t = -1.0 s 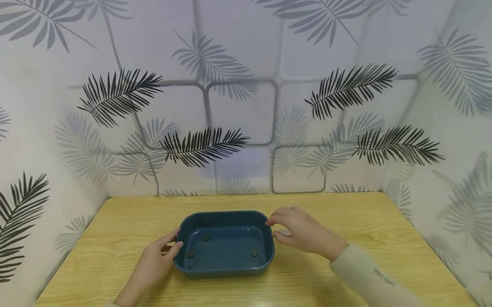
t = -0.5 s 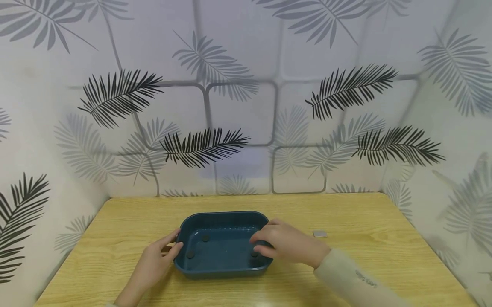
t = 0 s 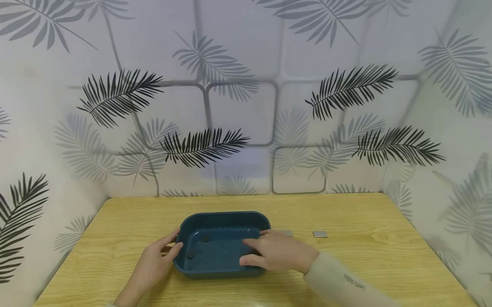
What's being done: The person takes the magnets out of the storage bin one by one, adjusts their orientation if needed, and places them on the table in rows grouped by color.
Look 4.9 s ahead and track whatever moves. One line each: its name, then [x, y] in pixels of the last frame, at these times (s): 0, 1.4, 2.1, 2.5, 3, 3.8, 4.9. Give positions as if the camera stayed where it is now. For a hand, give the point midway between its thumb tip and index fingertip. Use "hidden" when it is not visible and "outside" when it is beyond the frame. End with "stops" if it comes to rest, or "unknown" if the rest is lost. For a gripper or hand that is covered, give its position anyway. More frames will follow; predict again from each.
round black magnet: hidden hidden hidden hidden [237, 246] [241, 236] [285, 233]
right hand: [243, 244] [232, 236] [241, 238] [242, 243] [240, 240] [244, 231] [286, 229]

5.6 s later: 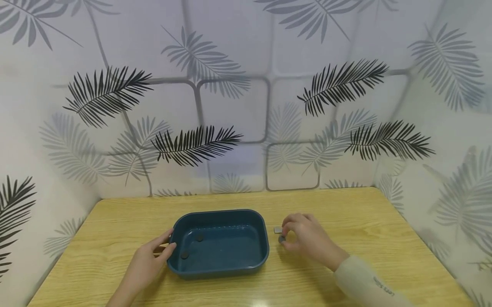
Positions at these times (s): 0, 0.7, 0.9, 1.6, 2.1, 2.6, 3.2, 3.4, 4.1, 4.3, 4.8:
round black magnet: [281, 240] [280, 251] stops
right hand: [283, 235] [281, 244] [281, 245] [276, 235] [266, 223] [243, 225] [224, 230] [217, 231] [197, 239] [194, 243] [189, 251]

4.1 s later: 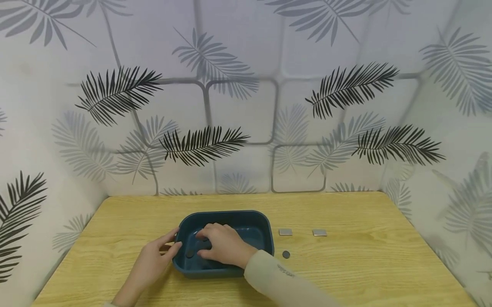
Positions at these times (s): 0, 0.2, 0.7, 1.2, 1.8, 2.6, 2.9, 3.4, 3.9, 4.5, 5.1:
round black magnet: [190, 254] [190, 254] hidden hidden hidden hidden hidden [230, 238] [241, 228] [267, 228] [287, 234]
right hand: [203, 239] [199, 242] [194, 250] [206, 248] [228, 242] [233, 239] [234, 241] [232, 233] [243, 225] [266, 224] [287, 230]

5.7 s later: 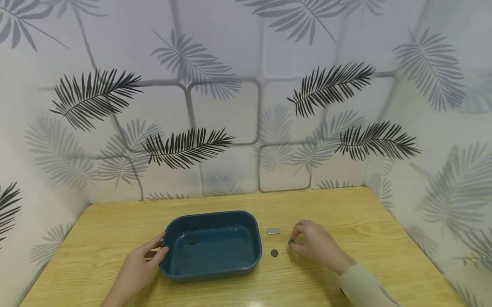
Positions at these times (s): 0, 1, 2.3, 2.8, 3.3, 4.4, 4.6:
right hand: [289, 238] [291, 235] [251, 223] [226, 228] [211, 233] [196, 236] [199, 236]

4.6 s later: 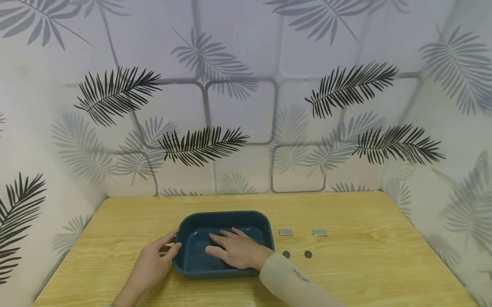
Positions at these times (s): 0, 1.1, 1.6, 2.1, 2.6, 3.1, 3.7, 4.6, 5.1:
round black magnet: hidden hidden hidden [226, 245] [235, 241] [252, 234] [285, 229] [324, 243] [329, 249]
right hand: [212, 234] [229, 237] [229, 242] [230, 241] [238, 237] [254, 230] [285, 225] [320, 238] [324, 245]

